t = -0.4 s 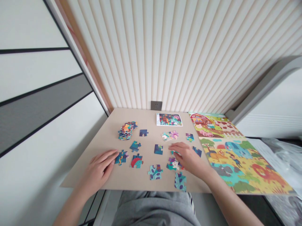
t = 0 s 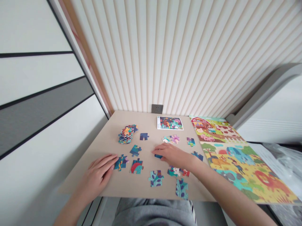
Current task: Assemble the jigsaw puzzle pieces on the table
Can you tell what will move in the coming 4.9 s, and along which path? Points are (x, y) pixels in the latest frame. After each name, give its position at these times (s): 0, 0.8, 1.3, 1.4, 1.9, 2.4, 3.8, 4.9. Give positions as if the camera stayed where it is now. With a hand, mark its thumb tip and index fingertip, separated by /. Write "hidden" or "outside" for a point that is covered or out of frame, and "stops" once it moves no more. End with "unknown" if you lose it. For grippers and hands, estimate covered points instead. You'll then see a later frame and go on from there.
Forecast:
blue and teal corner puzzle piece: (158, 155) (189, 132) (180, 138) (180, 138) hidden hidden (180, 137) (180, 137)
pink flower puzzle piece: (175, 139) (175, 139) (172, 144) (171, 146) (169, 144) (155, 125) (147, 124) (147, 124)
pale mint puzzle piece: (167, 139) (168, 139) (165, 142) (165, 142) (162, 144) (140, 121) (141, 123) (141, 123)
left hand: (114, 168)/(119, 158) (165, 152)/(172, 146) (165, 149)/(174, 147) (163, 149)/(172, 148) (159, 147)/(164, 144) (141, 124)/(143, 120) (124, 130)/(125, 122) (143, 197)/(151, 183)
right hand: (161, 159)/(152, 154) (191, 131)/(191, 135) (183, 135)/(183, 134) (183, 136)/(182, 134) (170, 148)/(166, 142) (153, 129)/(152, 125) (160, 140)/(154, 136) (184, 202)/(182, 190)

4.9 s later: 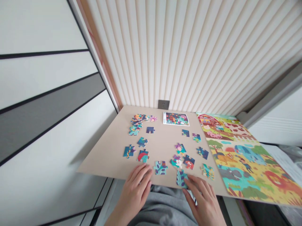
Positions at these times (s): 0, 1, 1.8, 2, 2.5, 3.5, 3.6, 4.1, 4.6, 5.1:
teal spotted leaf puzzle piece: (160, 168) (160, 168) (160, 168) (160, 168) (158, 166) (153, 163) (154, 163) (150, 155) (133, 123) (141, 117)
turquoise leafy corner puzzle piece: (182, 179) (179, 178) (171, 170) (171, 170) (172, 169) (162, 166) (162, 166) (154, 156) (136, 120) (143, 115)
red and navy puzzle piece: (189, 163) (189, 163) (189, 163) (189, 163) (188, 162) (179, 149) (180, 149) (179, 147) (157, 122) (153, 117)
purple and teal animal puzzle piece: (180, 148) (180, 148) (180, 148) (180, 148) (180, 148) hidden hidden (176, 145) (154, 119) hidden
yellow and teal corner puzzle piece: (208, 171) (208, 171) (206, 168) (204, 170) (200, 174) stops
left hand: (148, 183)/(156, 171) (131, 160)/(133, 147) (131, 160)/(134, 148) (145, 167)/(150, 154) (171, 181)/(171, 160) (161, 170)/(163, 159) (162, 171)/(164, 159) (152, 162)/(153, 149) (137, 123)/(136, 119) (143, 118)/(144, 112)
right hand: (187, 192)/(185, 181) (183, 189)/(182, 179) (199, 179)/(198, 168) (201, 186)/(200, 171) (192, 172)/(191, 160) (179, 152)/(178, 146) (178, 152)/(178, 146) (179, 151)/(174, 141) (157, 127)/(154, 121) (152, 119)/(151, 113)

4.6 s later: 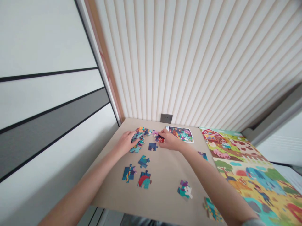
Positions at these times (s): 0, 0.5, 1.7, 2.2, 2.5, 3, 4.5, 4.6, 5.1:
purple and green puzzle piece: (203, 155) (203, 155) hidden (203, 157) (208, 161) (208, 175) (206, 173) stops
teal spotted leaf puzzle piece: (135, 138) (143, 131) (132, 134) stops
turquoise leafy corner puzzle piece: (138, 136) (146, 130) hidden hidden hidden hidden hidden hidden hidden
red and navy puzzle piece: (160, 138) (155, 132) (155, 132) (155, 132) (155, 132) (155, 132) hidden hidden hidden
left hand: (138, 139)/(138, 134) (145, 133)/(146, 127) (130, 159)/(135, 150) (124, 178)/(129, 167) (125, 180)/(130, 167) (126, 175)/(131, 164) (122, 174)/(127, 162) stops
right hand: (160, 144)/(157, 137) (154, 135)/(153, 128) (180, 147)/(175, 143) (206, 163)/(202, 154) (207, 166)/(205, 156) (211, 181)/(206, 170) stops

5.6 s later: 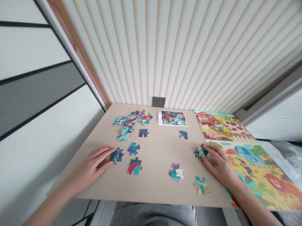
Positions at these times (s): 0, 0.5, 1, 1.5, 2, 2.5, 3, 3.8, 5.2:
purple and green puzzle piece: (200, 153) (200, 154) (198, 155) (169, 159) (90, 163) (93, 163) stops
dark blue patterned puzzle piece: (204, 151) (204, 153) (202, 155) (174, 156) (102, 152) (104, 154) stops
turquoise leafy corner puzzle piece: hidden hidden hidden hidden hidden hidden (122, 150) (138, 133) (143, 178)
blue puzzle piece with orange squiggle: (118, 156) (118, 156) (117, 156) (116, 155) (113, 139) (110, 126) (112, 125) (116, 122) hidden
left hand: (111, 163)/(115, 150) (111, 163)/(116, 150) (111, 162)/(116, 150) (111, 161)/(116, 149) (113, 131)/(114, 122) (112, 128)/(115, 119) (121, 154)/(125, 137) (122, 126)/(121, 117) (143, 187)/(146, 168)
right hand: (204, 158)/(203, 146) (204, 160)/(201, 147) (202, 160)/(200, 148) (181, 163)/(175, 146) (112, 163)/(110, 159) (119, 152)/(118, 149) (126, 147)/(124, 139) (140, 133)/(137, 128) (169, 192)/(159, 185)

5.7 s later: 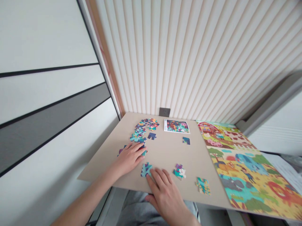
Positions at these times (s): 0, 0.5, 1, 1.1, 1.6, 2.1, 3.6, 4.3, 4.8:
navy corner puzzle piece: (152, 136) (152, 136) (152, 136) (152, 136) (154, 136) (157, 137) (157, 136) stops
turquoise leafy corner puzzle piece: (146, 169) (146, 169) (146, 169) (146, 169) (146, 169) (146, 169) (146, 169) (146, 169) (156, 169)
white rabbit puzzle piece: (179, 171) (179, 171) (178, 172) (176, 171) (143, 133) stops
yellow and teal corner puzzle piece: (203, 185) (203, 185) (203, 185) (203, 185) (203, 185) (203, 185) (203, 185) (203, 185) (202, 178)
red arc puzzle piece: (143, 153) hidden hidden hidden hidden (134, 141) stops
dark teal puzzle piece: (141, 143) (141, 142) (141, 142) (140, 142) (139, 137) (138, 132) stops
left hand: (143, 157)/(148, 150) (153, 143)/(155, 138) (142, 151)/(145, 144) (138, 151)/(143, 144) (138, 138)/(142, 132) (155, 145)/(158, 139) (156, 149)/(159, 143) (160, 145)/(161, 138) (149, 173)/(156, 163)
right hand: (146, 199)/(146, 178) (187, 147)/(183, 141) (179, 178)/(174, 166) (177, 175)/(171, 164) (144, 135)/(141, 130) (171, 140)/(167, 136) (189, 158)/(185, 148) (196, 149)/(191, 142) (204, 187)/(196, 173)

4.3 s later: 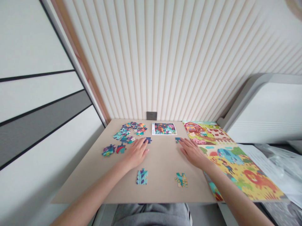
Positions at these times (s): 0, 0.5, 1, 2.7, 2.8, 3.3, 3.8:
yellow and teal corner puzzle piece: (181, 180) (185, 179) (191, 177) stops
left hand: (148, 150)/(149, 142) (137, 181)/(144, 169) (138, 181)/(145, 168) (108, 156)/(109, 146) stops
right hand: (182, 150)/(178, 143) (191, 186)/(183, 173) (199, 184)/(190, 170) (219, 149)/(218, 146) (219, 149)/(218, 146) (218, 149)/(218, 147) (217, 148)/(215, 147)

